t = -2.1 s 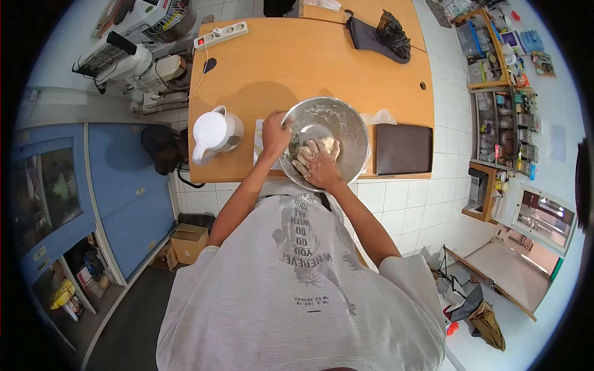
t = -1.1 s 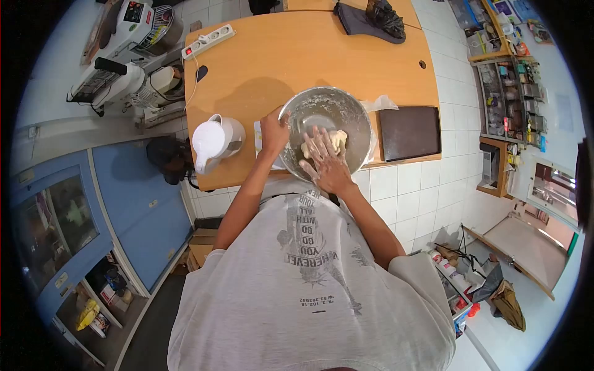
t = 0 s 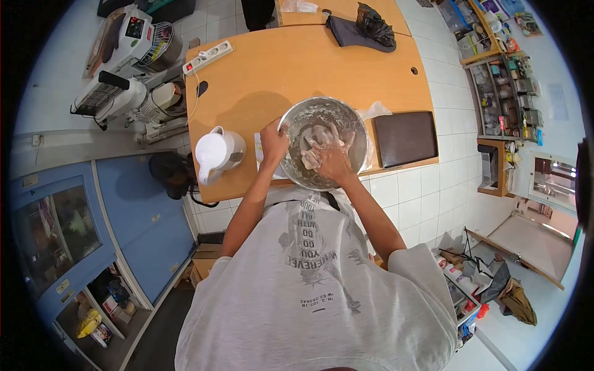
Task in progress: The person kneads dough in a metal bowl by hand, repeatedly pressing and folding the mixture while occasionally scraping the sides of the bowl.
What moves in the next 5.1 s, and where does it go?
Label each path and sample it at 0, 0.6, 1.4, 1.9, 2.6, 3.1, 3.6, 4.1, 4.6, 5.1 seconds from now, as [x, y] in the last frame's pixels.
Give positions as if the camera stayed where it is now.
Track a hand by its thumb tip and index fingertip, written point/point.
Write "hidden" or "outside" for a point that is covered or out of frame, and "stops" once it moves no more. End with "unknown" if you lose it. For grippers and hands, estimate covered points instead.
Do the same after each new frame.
right hand: [306, 154]/[312, 136] [303, 158]/[305, 133] [310, 129]/[318, 131] [308, 141]/[316, 121] [297, 152]/[298, 131] [299, 155]/[300, 140] [302, 162]/[296, 138] [304, 171]/[297, 144] [299, 153]/[294, 132] [297, 153]/[301, 144]

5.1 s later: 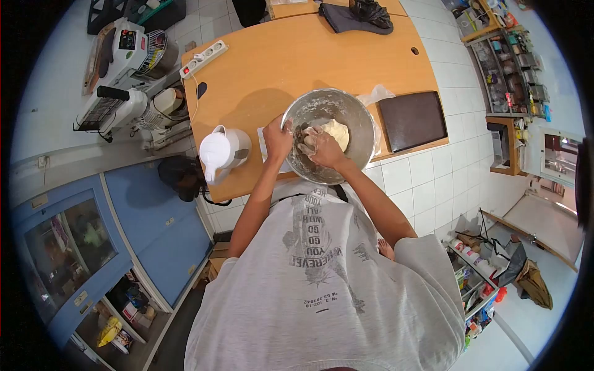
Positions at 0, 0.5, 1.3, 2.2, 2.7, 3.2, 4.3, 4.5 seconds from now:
right hand: [301, 144]/[305, 134] [311, 137]/[320, 127] [324, 140]/[319, 108] [304, 140]/[304, 125] [302, 144]/[307, 122] [391, 106]/[355, 90] [301, 149]/[303, 130] [300, 147]/[306, 132]

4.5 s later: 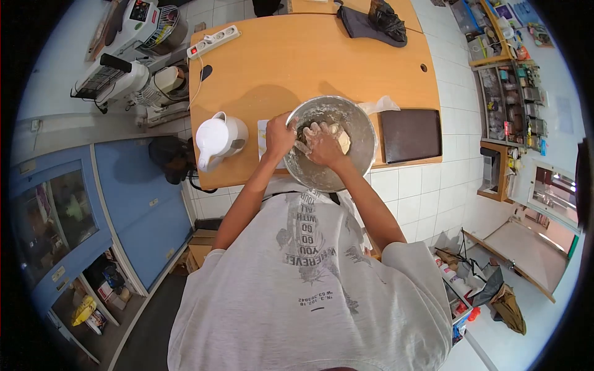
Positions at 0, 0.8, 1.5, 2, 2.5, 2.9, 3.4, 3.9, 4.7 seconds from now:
right hand: [299, 145]/[306, 131] [305, 127]/[314, 125] [311, 141]/[321, 137] [317, 121]/[322, 117] [343, 114]/[333, 105] [358, 123]/[325, 111] [307, 130]/[316, 123] [326, 106]/[329, 119] [392, 120]/[355, 95]

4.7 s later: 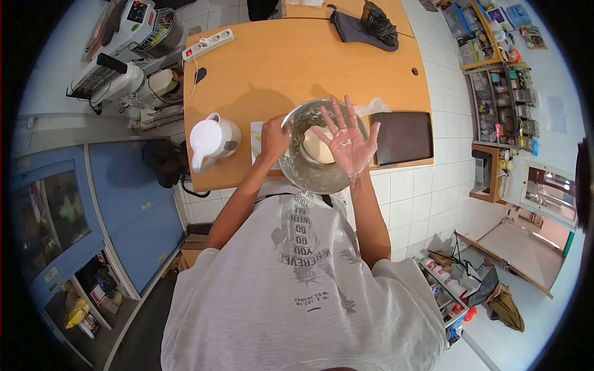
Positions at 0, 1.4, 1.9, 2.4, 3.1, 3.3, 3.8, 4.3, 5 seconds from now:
left hand: [291, 119]/[292, 114] [292, 121]/[291, 114] [295, 119]/[294, 114] [295, 119]/[295, 112] [291, 121]/[292, 110] [288, 123]/[289, 114] [286, 124]/[285, 118] stops
right hand: [383, 120]/[348, 95] [296, 147]/[305, 122] [299, 144]/[307, 138] [300, 139]/[309, 134] [373, 120]/[335, 102] [324, 111]/[313, 106] [313, 143]/[313, 130] [304, 147]/[308, 134] [298, 155]/[294, 139]

